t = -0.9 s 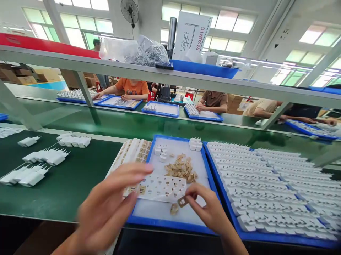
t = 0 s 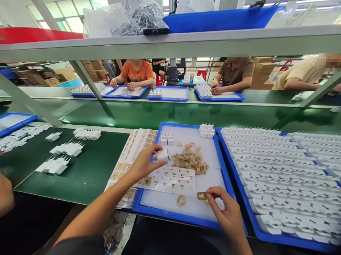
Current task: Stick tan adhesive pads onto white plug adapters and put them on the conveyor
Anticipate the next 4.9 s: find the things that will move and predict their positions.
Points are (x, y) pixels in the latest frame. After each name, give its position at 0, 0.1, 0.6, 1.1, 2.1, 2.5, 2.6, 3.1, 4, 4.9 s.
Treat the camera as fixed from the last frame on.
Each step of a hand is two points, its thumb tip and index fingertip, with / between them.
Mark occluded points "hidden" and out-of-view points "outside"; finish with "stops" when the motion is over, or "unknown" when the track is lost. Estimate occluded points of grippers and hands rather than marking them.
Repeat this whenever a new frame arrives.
white plug adapter: (163, 154) (162, 172) (167, 184) (167, 181) (168, 182) (168, 183) (167, 183) (167, 182) (166, 181) (166, 184)
tan adhesive pad: (202, 196) (196, 200) (172, 197) (170, 194) (170, 183) (170, 184) (169, 184) (167, 183) (167, 187) (167, 186)
left hand: (165, 161)/(163, 151) (163, 176)/(160, 160) (171, 195)/(168, 176) (171, 191)/(169, 175) (170, 190)/(169, 176) (169, 190)/(168, 177) (169, 190)/(169, 177) (168, 188)/(167, 176) (167, 187)/(164, 184) (169, 192)/(165, 181)
right hand: (208, 194)/(206, 195) (200, 195)/(199, 197) (175, 190)/(175, 192) (174, 189)/(174, 189) (176, 178)/(176, 179) (177, 178)/(176, 180) (175, 179)/(175, 179) (172, 179)/(173, 175) (169, 181)/(168, 179) (174, 184)/(168, 184)

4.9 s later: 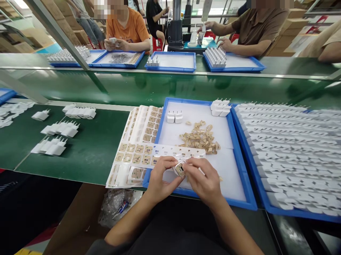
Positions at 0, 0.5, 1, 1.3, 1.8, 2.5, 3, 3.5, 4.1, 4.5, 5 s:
white plug adapter: (180, 169) (151, 155) (79, 129) (81, 131) stops
white plug adapter: (171, 118) (171, 118) (171, 118) (171, 118) (171, 118) (171, 118) (170, 117) (178, 165) (185, 170) (183, 173) (183, 173)
tan adhesive pad: hidden hidden hidden hidden hidden hidden (178, 183) (175, 193) (188, 187) (187, 174) (186, 174)
left hand: (181, 175)/(178, 164) (150, 160)/(148, 146) (85, 129)/(77, 129) (114, 130)/(113, 125) (149, 157)/(155, 149) (149, 157)/(154, 150) (173, 120)/(176, 110) (174, 171)/(173, 157) (184, 176)/(184, 160) (185, 178)/(183, 167) (186, 177)/(184, 167)
right hand: (188, 168)/(182, 169) (218, 159)/(217, 150) (217, 158)/(216, 153) (207, 158)/(203, 153) (160, 152)/(155, 149) (163, 166)/(162, 169) (185, 180)/(183, 183) (183, 185)/(183, 187) (194, 182)/(195, 185) (193, 169)/(193, 170) (192, 169)/(193, 170)

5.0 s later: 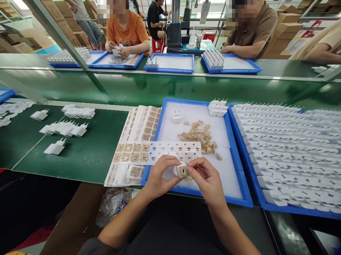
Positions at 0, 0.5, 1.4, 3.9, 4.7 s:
white backing strip of tan pads: (158, 152) (158, 152) (158, 152) (158, 152) (171, 158)
white plug adapter: (180, 170) (180, 170) (178, 167) (79, 129) (81, 131)
left hand: (183, 175)/(181, 164) (182, 173)/(181, 164) (178, 170)/(174, 166) (89, 132)/(81, 130) (149, 159)/(152, 146)
right hand: (189, 166)/(190, 168) (186, 165)/(187, 166) (184, 164)/(178, 161) (212, 156)/(211, 151) (180, 148)/(175, 147)

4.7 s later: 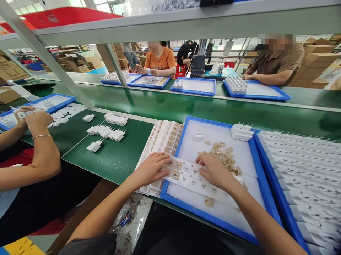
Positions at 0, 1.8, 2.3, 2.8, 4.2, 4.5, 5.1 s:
white plug adapter: (198, 136) (200, 137) (200, 191) (205, 191) (200, 187) (203, 188) (203, 189)
tan adhesive pad: hidden hidden hidden (215, 209) (203, 198) (209, 194) (208, 192)
left hand: (169, 173)/(173, 161) (203, 146)/(203, 136) (205, 208)/(195, 182) (209, 203)/(207, 182) (203, 198)/(205, 171) (201, 192)/(206, 176) (202, 193)/(208, 178)

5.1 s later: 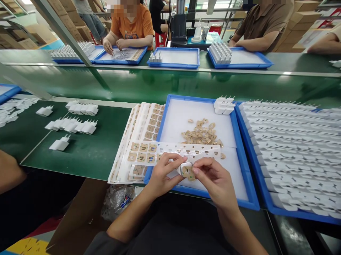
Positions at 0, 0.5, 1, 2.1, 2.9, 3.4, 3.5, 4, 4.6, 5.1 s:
white plug adapter: (184, 169) (185, 169) (184, 168) (178, 169) (178, 170) (181, 172) (181, 172) (177, 164) (100, 129) (96, 129)
tan adhesive pad: (188, 172) (187, 170) (186, 170) (179, 172) (180, 176) (182, 174) (182, 175) (195, 175) hidden hidden
left hand: (185, 172)/(188, 158) (184, 172)/(188, 159) (182, 171)/(188, 160) (179, 170)/(177, 167) (178, 171)/(179, 171) (180, 174)/(180, 169) (181, 173)/(181, 169) (180, 171)/(176, 158) (104, 129)/(97, 128) (142, 148)/(145, 142)
right hand: (194, 168)/(195, 168) (193, 167)/(194, 167) (190, 166)/(192, 167) (185, 170)/(181, 163) (183, 171)/(184, 169) (179, 178)/(183, 168) (184, 172)/(185, 166) (213, 172)/(212, 172) (223, 156)/(223, 150) (184, 157)/(179, 154)

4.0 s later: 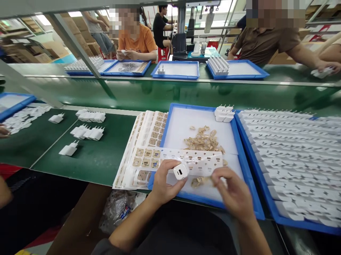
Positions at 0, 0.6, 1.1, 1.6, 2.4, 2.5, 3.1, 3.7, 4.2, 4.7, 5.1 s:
white plug adapter: (181, 171) (107, 136) (104, 136) stops
white plug adapter: hidden hidden hidden hidden hidden hidden (229, 117) (193, 110) (190, 171) (195, 173) (195, 178)
tan adhesive pad: hidden hidden hidden hidden (191, 184) (198, 184) (201, 185) (201, 184) (194, 199) (198, 185) (199, 179)
left hand: (184, 177)/(180, 164) (111, 136)/(105, 135) (147, 154)/(150, 148) (154, 160)/(158, 152) (160, 153)/(162, 149) (181, 142)/(182, 135) (227, 124)/(235, 114) (195, 114)/(195, 109) (186, 173)/(188, 161) (194, 182)/(195, 165) (196, 186)/(196, 170)
right hand: (216, 179)/(215, 179) (226, 164)/(225, 157) (187, 164)/(182, 160) (163, 162)/(157, 158) (198, 180)/(196, 184) (204, 182)/(202, 186) (207, 187)/(204, 189) (209, 186)/(206, 189) (203, 192)/(202, 194) (204, 183)/(205, 184) (205, 175)/(205, 177)

